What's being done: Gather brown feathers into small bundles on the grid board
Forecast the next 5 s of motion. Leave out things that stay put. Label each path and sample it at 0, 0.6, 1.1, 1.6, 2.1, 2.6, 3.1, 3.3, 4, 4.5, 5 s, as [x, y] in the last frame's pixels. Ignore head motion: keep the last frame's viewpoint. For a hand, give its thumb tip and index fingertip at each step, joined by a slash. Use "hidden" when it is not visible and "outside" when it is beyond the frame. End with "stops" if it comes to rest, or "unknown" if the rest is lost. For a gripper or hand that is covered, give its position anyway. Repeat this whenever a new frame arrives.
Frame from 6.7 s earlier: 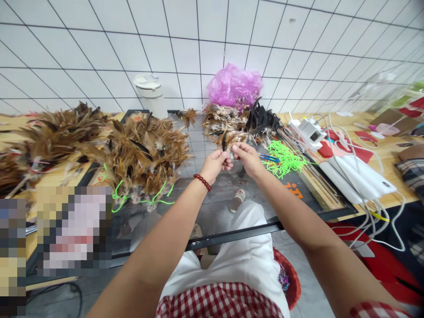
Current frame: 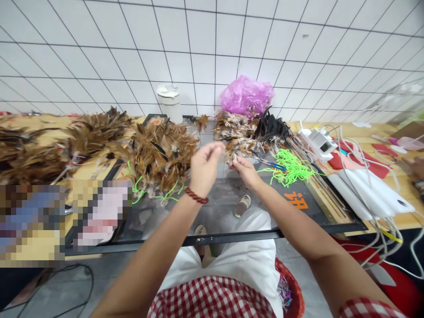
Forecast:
small bundle of brown feathers: [232, 160] [224, 164] [226, 165] [225, 165] [229, 168] [222, 161] [215, 161] [217, 163] [215, 166] [216, 166] [222, 168]
left hand: [221, 151]/[221, 147] [225, 156]/[226, 159] [231, 163]/[228, 169] [229, 163]/[227, 168] [234, 169]/[229, 175] [224, 155]/[224, 160] [217, 152]/[217, 154] [219, 153]/[219, 153] [212, 150]/[213, 156] [215, 151]/[216, 156] [227, 156]/[227, 163]
right hand: [232, 161]/[230, 167] [224, 168]/[225, 177] [231, 167]/[222, 159] [231, 166]/[224, 154] [230, 167]/[229, 169] [241, 145]/[244, 146] [219, 154]/[223, 159] [218, 157]/[225, 162] [232, 173]/[227, 163] [229, 160]/[229, 159] [225, 157]/[225, 157]

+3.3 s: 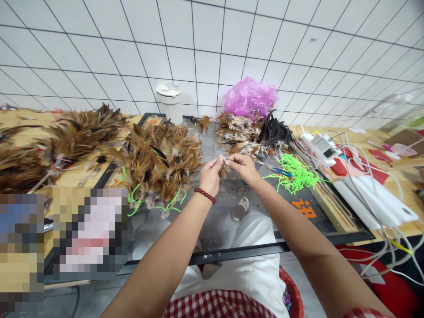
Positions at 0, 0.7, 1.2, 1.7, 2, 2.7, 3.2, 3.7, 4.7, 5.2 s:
small bundle of brown feathers: [223, 168] [220, 172] [221, 171] [229, 174] [230, 176] [230, 178] [230, 176] [221, 173] [226, 177] [228, 178]
left hand: [225, 158]/[224, 157] [218, 154]/[218, 160] [221, 156]/[221, 161] [234, 161]/[233, 168] [239, 167]/[236, 174] [239, 168]/[238, 173] [239, 167]/[238, 172] [224, 156]/[223, 161] [235, 164]/[232, 169] [238, 166]/[235, 171]
right hand: [224, 162]/[231, 167] [238, 179]/[232, 167] [236, 165]/[235, 164] [231, 162]/[231, 162] [235, 168]/[230, 163] [236, 158]/[239, 162] [234, 160]/[238, 164] [248, 158]/[249, 162] [233, 164]/[227, 159] [231, 163]/[233, 165]

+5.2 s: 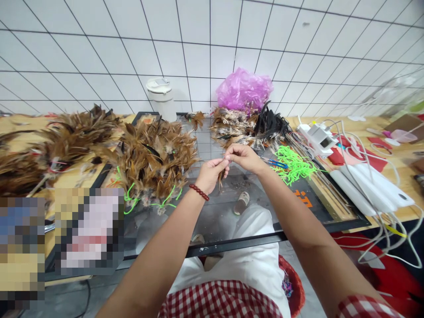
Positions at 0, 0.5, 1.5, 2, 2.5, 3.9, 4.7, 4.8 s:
small bundle of brown feathers: [222, 172] [213, 169] [218, 165] [219, 165] [219, 164] [222, 167] [221, 171] [222, 167]
left hand: [231, 160]/[229, 166] [210, 152]/[211, 157] [221, 158]/[222, 162] [223, 157]/[224, 161] [223, 156]/[222, 161] [232, 162]/[229, 167] stops
right hand: [224, 158]/[227, 160] [235, 160]/[223, 158] [227, 157]/[223, 158] [225, 157]/[219, 150] [225, 154]/[220, 150] [227, 161]/[221, 159] [230, 146]/[228, 149] [230, 147]/[230, 149]

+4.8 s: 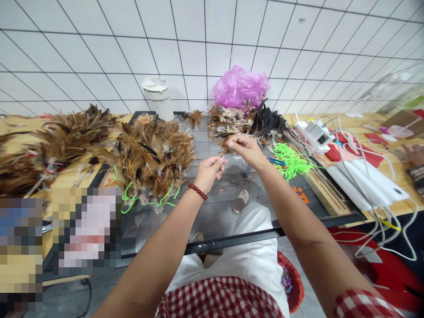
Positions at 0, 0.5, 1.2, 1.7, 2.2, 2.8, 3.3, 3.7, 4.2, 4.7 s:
small bundle of brown feathers: [219, 165] [220, 163] [219, 164] [220, 171] [216, 168] [208, 165] stops
left hand: [227, 158]/[226, 163] [225, 156]/[225, 162] [225, 157]/[221, 167] [225, 157]/[227, 162] [221, 153]/[220, 160] [209, 149]/[211, 154] [212, 151]/[213, 156] [212, 151]/[212, 157] [211, 151]/[212, 156] [207, 149]/[208, 155]
right hand: [227, 145]/[226, 147] [224, 153]/[217, 150] [219, 156]/[218, 157] [221, 155]/[221, 158] [240, 146]/[232, 141] [239, 155]/[231, 157] [242, 150]/[235, 142] [248, 143]/[241, 138] [239, 147]/[232, 147] [232, 153]/[230, 152]

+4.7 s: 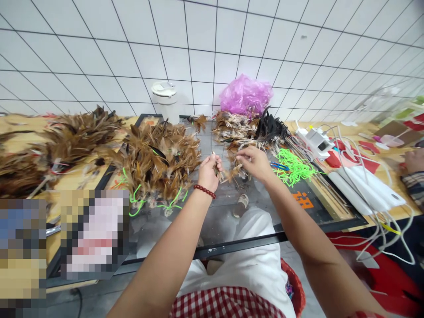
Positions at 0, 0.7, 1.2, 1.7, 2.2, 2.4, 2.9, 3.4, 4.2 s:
small bundle of brown feathers: [217, 168] [222, 167] [224, 166] [233, 167] [233, 166] [231, 167] [233, 167] [229, 167] [223, 166]
left hand: [216, 153]/[217, 158] [223, 153]/[224, 159] [227, 155]/[228, 161] [242, 164]/[237, 170] [237, 160]/[234, 168] [238, 163]/[235, 168] [238, 161]/[235, 168] [234, 159]/[233, 165] [225, 153]/[225, 160]
right hand: [240, 158]/[237, 156] [232, 163]/[232, 167] [229, 162]/[230, 165] [236, 164]/[234, 163] [239, 156]/[235, 154] [235, 161]/[231, 159] [242, 153]/[241, 157] [248, 149]/[247, 154] [236, 166]/[235, 168]

